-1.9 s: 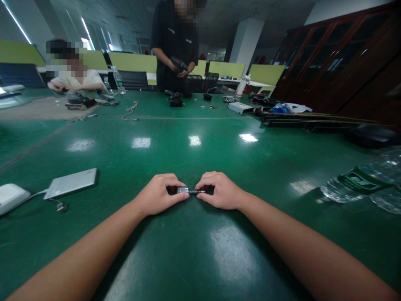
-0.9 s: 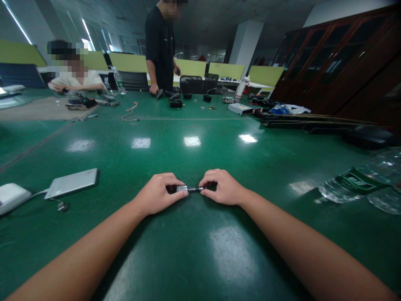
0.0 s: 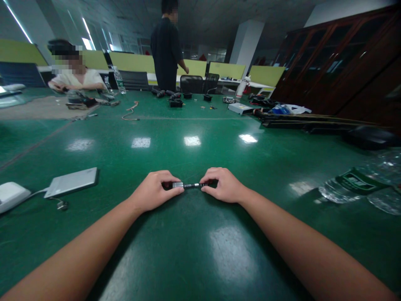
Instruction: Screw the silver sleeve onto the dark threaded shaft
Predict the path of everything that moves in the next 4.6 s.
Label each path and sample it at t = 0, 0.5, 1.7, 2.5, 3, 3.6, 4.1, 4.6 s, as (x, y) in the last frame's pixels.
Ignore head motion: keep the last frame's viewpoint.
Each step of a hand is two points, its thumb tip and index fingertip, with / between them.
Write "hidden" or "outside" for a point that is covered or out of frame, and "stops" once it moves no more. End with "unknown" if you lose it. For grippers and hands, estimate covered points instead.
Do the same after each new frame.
black cylindrical cap: (209, 184) (200, 188) (200, 187) (201, 188) (202, 187) (205, 185) (206, 184) (209, 182)
right hand: (203, 188)/(200, 186) (192, 193)/(190, 190) (193, 193)/(189, 188) (195, 193)/(191, 189) (195, 193)/(193, 189) (199, 190)/(196, 187) (201, 188)/(198, 186) (203, 187)/(201, 185)

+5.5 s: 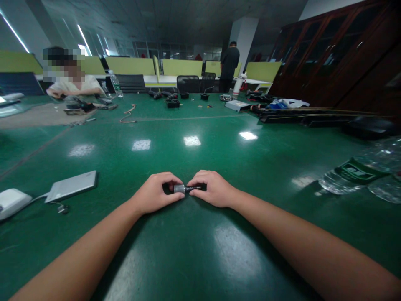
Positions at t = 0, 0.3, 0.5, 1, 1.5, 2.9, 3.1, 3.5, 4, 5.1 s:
black cylindrical cap: (197, 187) (197, 188) (197, 188) (197, 189) (197, 190) (200, 188) (201, 187) (202, 187) (203, 186) (207, 181)
right hand: (190, 193)/(186, 190) (189, 193)/(186, 190) (190, 194)/(186, 191) (189, 196)/(185, 192) (190, 196)/(187, 193) (194, 193)/(190, 191) (195, 193)/(191, 191) (196, 192)/(192, 191) (198, 191)/(194, 190) (203, 185)/(199, 184)

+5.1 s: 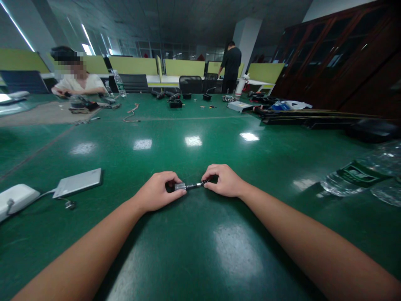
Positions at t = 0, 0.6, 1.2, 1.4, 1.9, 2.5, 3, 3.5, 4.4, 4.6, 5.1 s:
black cylindrical cap: (210, 180) (204, 185) (201, 188) (200, 189) (200, 189) (201, 189) (202, 189) (204, 188) (206, 186) (207, 184) (208, 183)
right hand: (206, 185)/(202, 183) (197, 192)/(191, 183) (194, 195)/(189, 190) (193, 196)/(188, 191) (193, 195)/(189, 191) (194, 195)/(190, 192) (196, 195)/(191, 192) (197, 194)/(195, 192) (199, 192)/(197, 190) (200, 191)/(199, 188) (202, 190)/(200, 187)

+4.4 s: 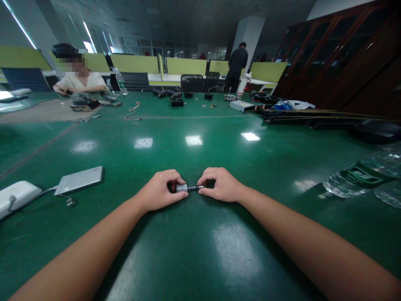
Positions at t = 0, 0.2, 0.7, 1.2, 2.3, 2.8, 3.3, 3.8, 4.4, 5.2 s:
right hand: (200, 191)/(198, 189) (202, 190)/(200, 187) (204, 189)/(201, 186) (204, 187)/(203, 185) (194, 193)/(190, 192) (193, 194)/(189, 191) (195, 194)/(191, 191) (196, 195)/(192, 191) (196, 195)/(194, 191) (198, 193)/(195, 190)

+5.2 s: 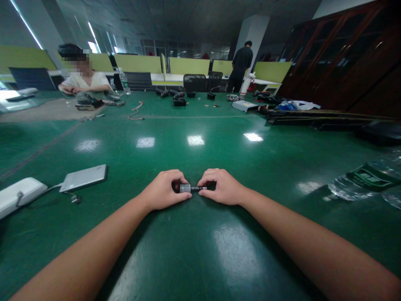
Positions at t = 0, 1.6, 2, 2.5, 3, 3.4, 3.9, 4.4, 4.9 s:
black cylindrical cap: (207, 186) (211, 183) (212, 183) (215, 181) (210, 183) (206, 186) (204, 189) stops
right hand: (200, 193)/(198, 190) (204, 189)/(202, 187) (205, 189)/(203, 187) (208, 187)/(206, 185) (201, 191)/(193, 180) (199, 193)/(194, 187) stops

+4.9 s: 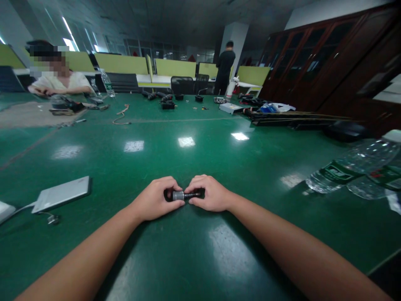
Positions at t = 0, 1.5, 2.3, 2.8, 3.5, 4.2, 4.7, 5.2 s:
black cylindrical cap: (196, 193) (195, 193) (199, 193) (202, 192) (211, 188) (203, 191) (198, 193) (195, 195)
right hand: (191, 202)/(185, 197) (188, 200)/(186, 197) (192, 200)/(190, 196) (196, 199)/(194, 196) (205, 195)/(203, 192) (196, 201)/(188, 190) (191, 200)/(187, 197) (188, 201)/(184, 197)

